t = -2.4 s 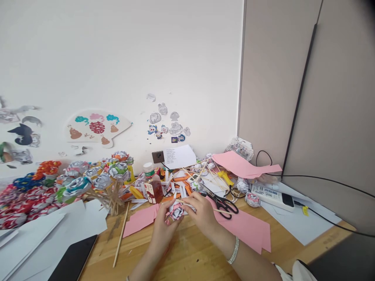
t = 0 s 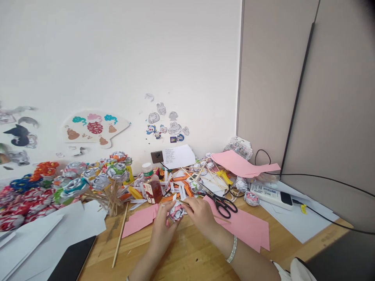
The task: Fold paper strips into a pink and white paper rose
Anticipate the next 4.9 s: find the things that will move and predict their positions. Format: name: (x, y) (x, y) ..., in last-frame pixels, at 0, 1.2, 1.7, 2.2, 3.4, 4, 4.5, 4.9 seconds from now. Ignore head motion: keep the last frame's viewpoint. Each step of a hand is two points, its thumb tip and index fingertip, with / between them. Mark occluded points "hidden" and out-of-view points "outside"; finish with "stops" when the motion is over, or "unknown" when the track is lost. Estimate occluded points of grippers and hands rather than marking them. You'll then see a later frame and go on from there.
left hand: (179, 215)/(176, 203) (178, 213)/(172, 199) (180, 213)/(172, 203) (180, 225)/(178, 209) (177, 215)/(173, 202) stops
right hand: (183, 203)/(182, 205) (182, 207)/(182, 207) (185, 206)/(182, 203) (186, 201)/(184, 205) (183, 204)/(180, 196) (184, 204)/(179, 199) (186, 204)/(185, 209) (185, 205)/(186, 209)

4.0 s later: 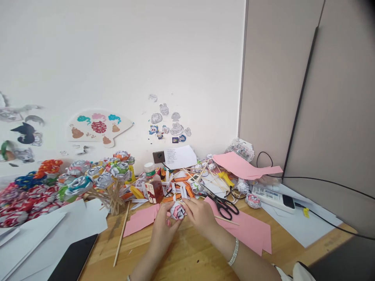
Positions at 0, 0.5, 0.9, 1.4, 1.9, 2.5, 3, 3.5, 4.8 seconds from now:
thin wooden stick: (221, 219) (222, 225) (225, 226) (195, 205) (223, 227) (221, 222) (219, 218) stops
right hand: (186, 205)/(181, 199) (187, 205)/(186, 209) (186, 206)/(187, 210) (187, 207)/(187, 209) (186, 205)/(184, 202) (185, 207)/(183, 206) (185, 205)/(184, 207) (185, 210)/(180, 203) (188, 205)/(184, 202)

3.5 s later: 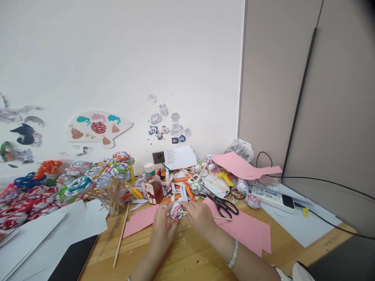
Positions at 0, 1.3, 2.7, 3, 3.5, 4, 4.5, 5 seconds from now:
thin wooden stick: (219, 218) (220, 218) (221, 221) (221, 217) (220, 222) (221, 221) (221, 227) (191, 209)
left hand: (176, 216)/(174, 203) (182, 216)/(176, 205) (186, 220)/(182, 205) (183, 216)/(178, 203) stops
right hand: (185, 210)/(180, 203) (188, 205)/(183, 202) (189, 202)/(184, 200) (188, 205)/(181, 202) stops

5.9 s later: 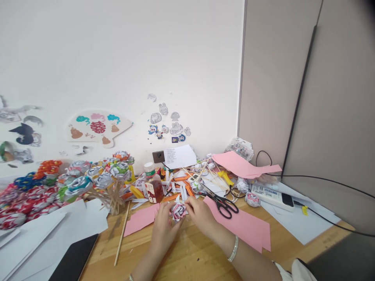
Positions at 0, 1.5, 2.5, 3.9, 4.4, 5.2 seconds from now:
thin wooden stick: (191, 206) (223, 224) stops

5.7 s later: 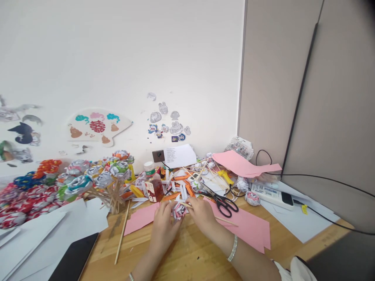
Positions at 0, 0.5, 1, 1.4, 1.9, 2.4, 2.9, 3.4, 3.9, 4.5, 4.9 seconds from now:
right hand: (188, 205)/(186, 207) (192, 202)/(188, 202) (189, 203)/(186, 203) (184, 204)/(184, 201) (183, 207)/(185, 204) (183, 208)/(183, 207) (185, 203)/(183, 207) (188, 201)/(183, 199) (184, 203)/(181, 206) (187, 201)/(185, 208) (185, 202)/(184, 208)

